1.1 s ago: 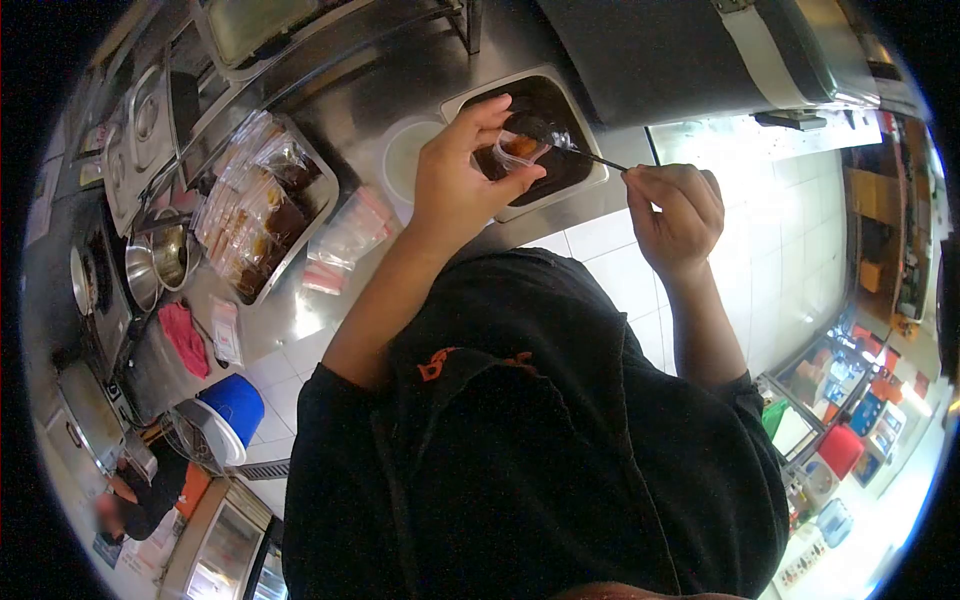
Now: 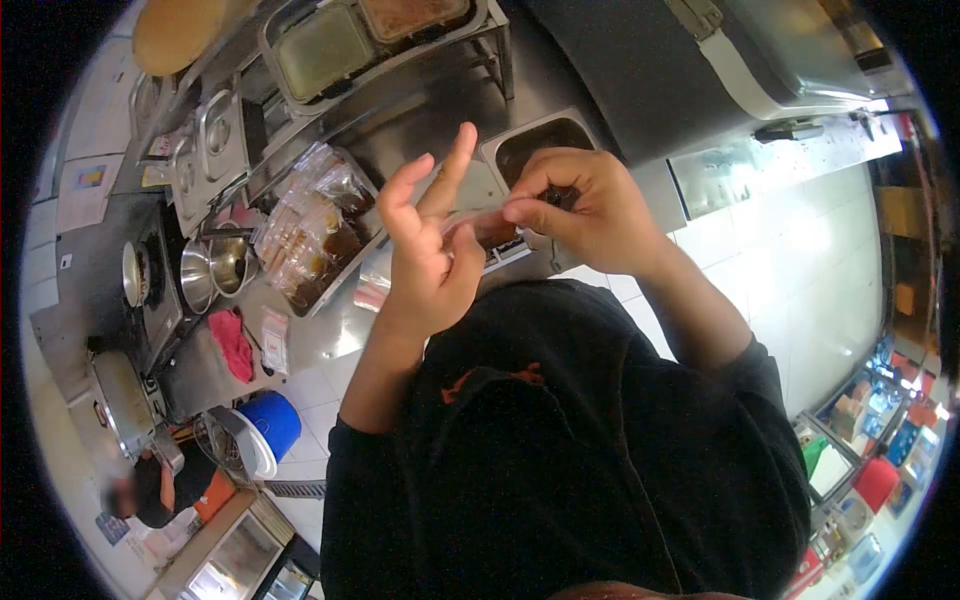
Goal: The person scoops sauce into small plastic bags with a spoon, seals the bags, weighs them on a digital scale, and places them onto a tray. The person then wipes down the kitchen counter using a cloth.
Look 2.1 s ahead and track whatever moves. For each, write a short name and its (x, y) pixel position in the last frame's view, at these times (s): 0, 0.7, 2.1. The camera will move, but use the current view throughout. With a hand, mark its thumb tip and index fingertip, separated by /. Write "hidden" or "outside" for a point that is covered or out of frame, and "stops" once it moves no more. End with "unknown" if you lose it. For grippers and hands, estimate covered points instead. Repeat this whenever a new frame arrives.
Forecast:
small plastic sauce bag: (489, 228) (455, 278) hidden
metal spoon: (557, 225) (478, 253) hidden
left hand: (466, 219)/(439, 159) (451, 277)/(446, 274) (353, 553)/(354, 551)
right hand: (516, 219)/(516, 204) (465, 273)/(464, 262) (240, 432)/(232, 428)

